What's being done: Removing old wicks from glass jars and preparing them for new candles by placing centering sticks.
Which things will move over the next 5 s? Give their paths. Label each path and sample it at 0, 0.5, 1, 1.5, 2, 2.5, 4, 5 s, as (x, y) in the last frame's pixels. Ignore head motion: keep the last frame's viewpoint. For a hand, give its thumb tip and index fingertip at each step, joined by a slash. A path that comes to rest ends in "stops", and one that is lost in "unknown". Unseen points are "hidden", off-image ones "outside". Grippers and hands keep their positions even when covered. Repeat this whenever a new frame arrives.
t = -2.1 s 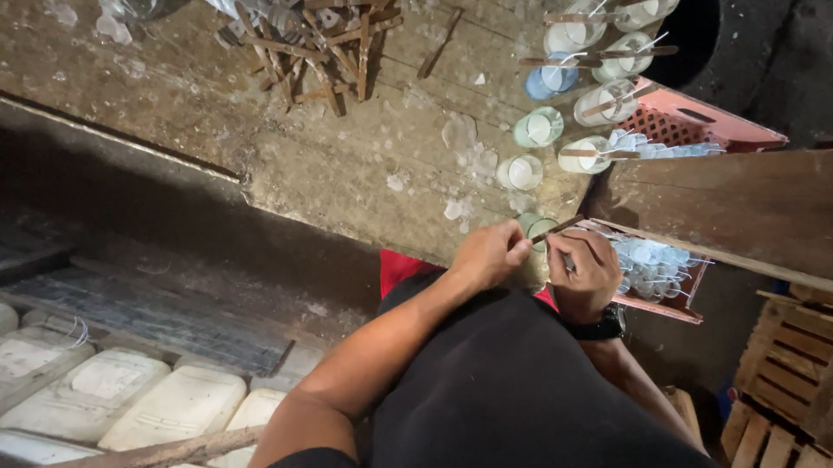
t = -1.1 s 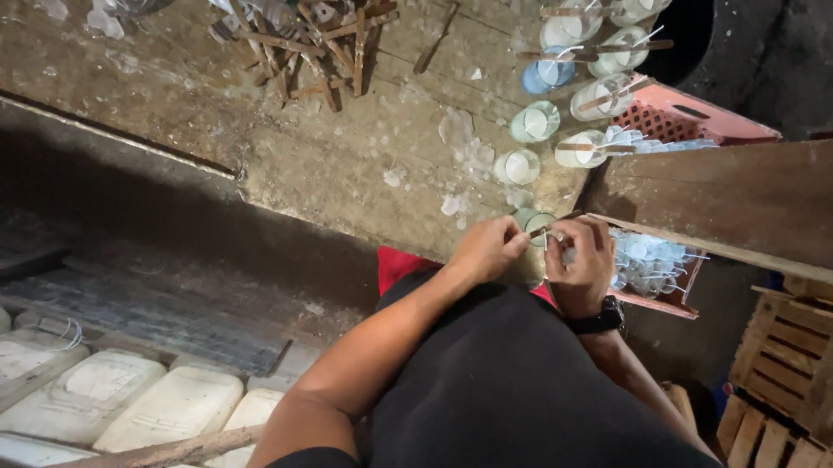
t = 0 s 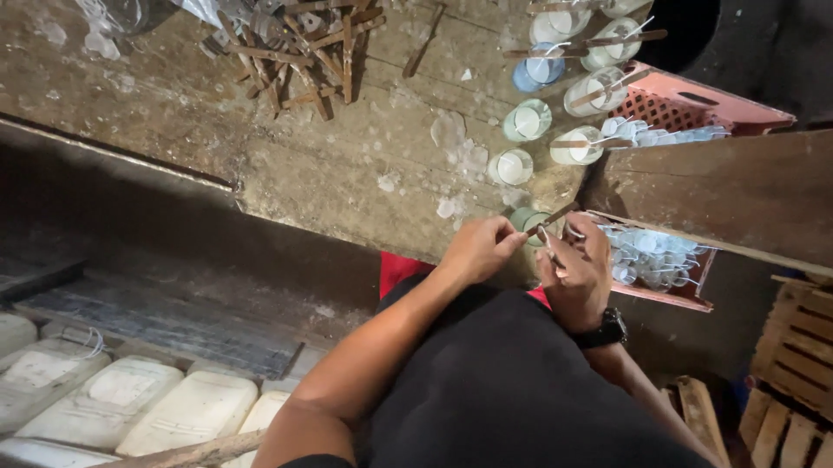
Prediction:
green glass candle jar: (531, 225) (531, 225) (531, 225) (531, 225) (531, 225) (531, 225) (601, 272) hidden
white candle jar: (510, 168) (510, 168) (510, 168) (510, 168) (510, 168) (506, 167) (742, 307) hidden
pale green candle jar: (527, 121) (527, 121) (527, 121) (527, 121) (527, 121) (527, 121) (751, 301) hidden
brown centering stick: (551, 218) (556, 219) (560, 219) (597, 217) hidden hidden hidden hidden
brown centering stick: (545, 53) (545, 53) (545, 53) (545, 53) (545, 53) (545, 53) hidden (562, 71)
left hand: (525, 236)/(516, 242) (530, 237)/(519, 245) (533, 239)/(525, 245) (562, 225)/(564, 232) (497, 184)/(483, 124) (520, 184)/(515, 144) (795, 327)/(757, 305) (557, 100)/(535, 51)
right hand: (544, 246)/(546, 235) (537, 243)/(551, 230) (549, 233)/(555, 231) (555, 225)/(555, 219) (534, 248)/(577, 206) (533, 239)/(565, 192) (620, 286)/(622, 274) (557, 292)/(550, 282)

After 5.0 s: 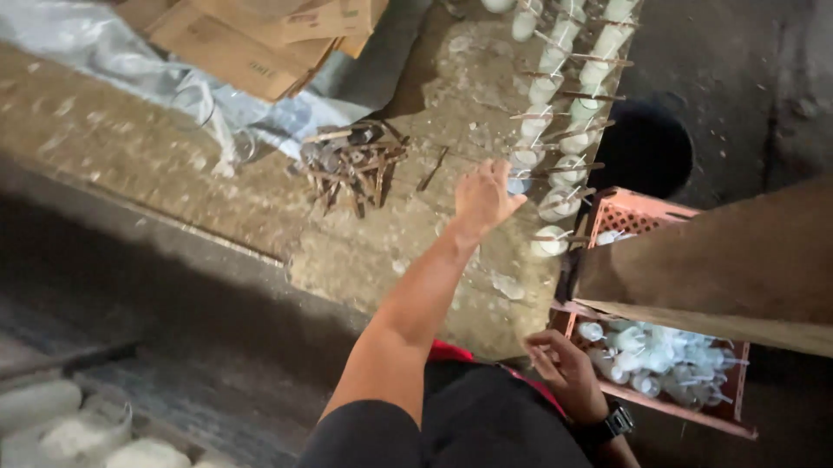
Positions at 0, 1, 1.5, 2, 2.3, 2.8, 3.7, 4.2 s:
blue candle jar: (518, 183) (498, 208) (498, 208) (502, 208) (502, 211) (479, 210) (443, 220) (440, 220)
brown centering stick: (527, 178) (501, 211) (504, 208) (506, 210) (504, 211) (486, 206) (441, 216) hidden
left hand: (524, 197)/(505, 165) (489, 211)/(486, 217) (490, 210)/(488, 218) (493, 214)/(489, 225) (494, 215)/(490, 226) (472, 217)/(467, 229) (429, 229)/(429, 241) (381, 166)/(376, 158)
right hand: (533, 352)/(528, 343) (512, 213)/(512, 206) (516, 213)/(517, 206) (503, 220)/(509, 210) (506, 218)/(508, 212) (483, 219)/(486, 215) (444, 222)/(447, 221) (440, 225)/(440, 217)

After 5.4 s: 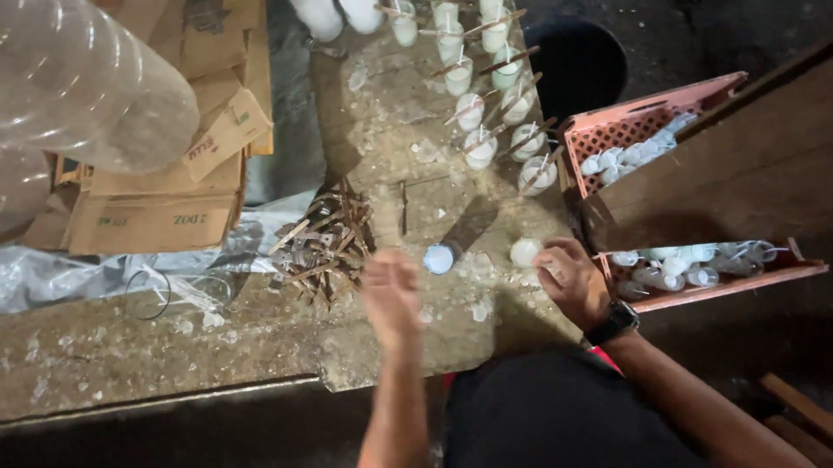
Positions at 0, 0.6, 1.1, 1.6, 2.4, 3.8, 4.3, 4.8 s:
blue candle jar: (439, 259) (439, 259) (439, 259) (439, 259) (439, 259) (506, 246) (595, 317) (687, 220)
cream candle jar: (526, 252) (526, 252) (526, 252) (526, 252) (526, 252) (595, 268) outside outside
clear jar with white candle: (536, 175) (536, 175) (536, 175) (536, 175) (536, 175) (545, 234) (697, 239) (812, 244)
left hand: (398, 263)/(411, 258) (530, 185)/(519, 194) (528, 185)/(523, 196) (536, 187)/(531, 200) (531, 187)/(529, 200) (510, 261)/(512, 223) (617, 334)/(622, 290) (705, 227)/(687, 211)
right hand: (538, 269)/(537, 259) (548, 198)/(553, 178) (538, 181)/(539, 173) (541, 181)/(543, 176) (540, 179)/(545, 173) (506, 274)/(519, 223) (626, 347)/(626, 290) (773, 263)/(788, 248)

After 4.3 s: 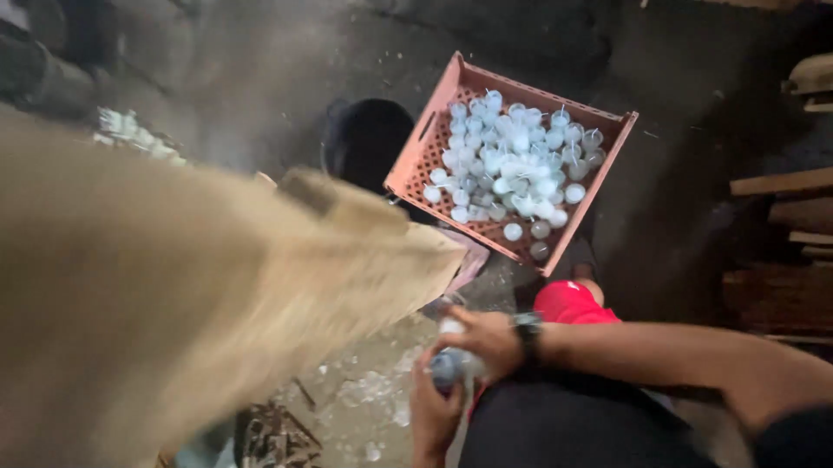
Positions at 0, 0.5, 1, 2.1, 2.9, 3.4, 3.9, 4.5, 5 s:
blue candle jar: (446, 368) (499, 192) (491, 180) hidden hidden hidden hidden hidden hidden
cream candle jar: (452, 329) (575, 164) (558, 165) hidden hidden hidden hidden hidden hidden
clear jar with white candle: (483, 236) (574, 152) (558, 142) hidden hidden hidden hidden hidden hidden
off-white candle jar: (328, 276) (328, 276) (328, 276) (328, 276) (328, 276) (328, 276) (328, 276) (328, 276) (344, 288)
brown centering stick: (319, 277) (319, 277) (319, 277) (319, 277) (319, 277) (319, 277) (319, 277) (319, 277) (340, 290)
left hand: (457, 376)/(436, 342) (507, 193)/(492, 189) (509, 177)/(493, 173) (299, 368)/(301, 367) (302, 329)/(312, 326) (298, 329)/(308, 329) (276, 345)/(284, 348) (260, 389)/(270, 379) (327, 314)/(325, 319)
right hand: (476, 376)/(436, 341) (567, 176)/(572, 151) (551, 175)/(547, 142) (405, 373)/(409, 370) (304, 322)/(302, 312) (306, 312)/(309, 302) (302, 315)/(310, 309) (318, 318)/(321, 301) (351, 306)/(344, 300)

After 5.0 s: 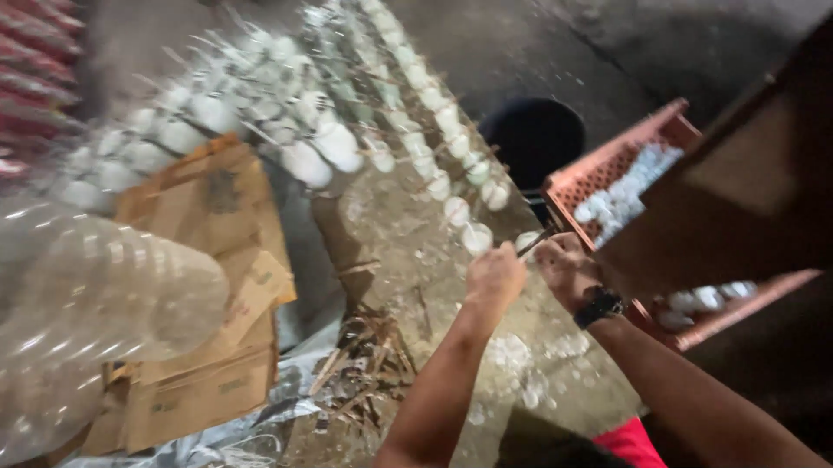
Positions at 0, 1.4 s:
off-white candle jar: (528, 244) (533, 273)
brown centering stick: (535, 242) (533, 266)
left hand: (521, 257)/(509, 261) (535, 288)/(534, 301)
right hand: (539, 263)/(539, 253) (537, 275)/(537, 277)

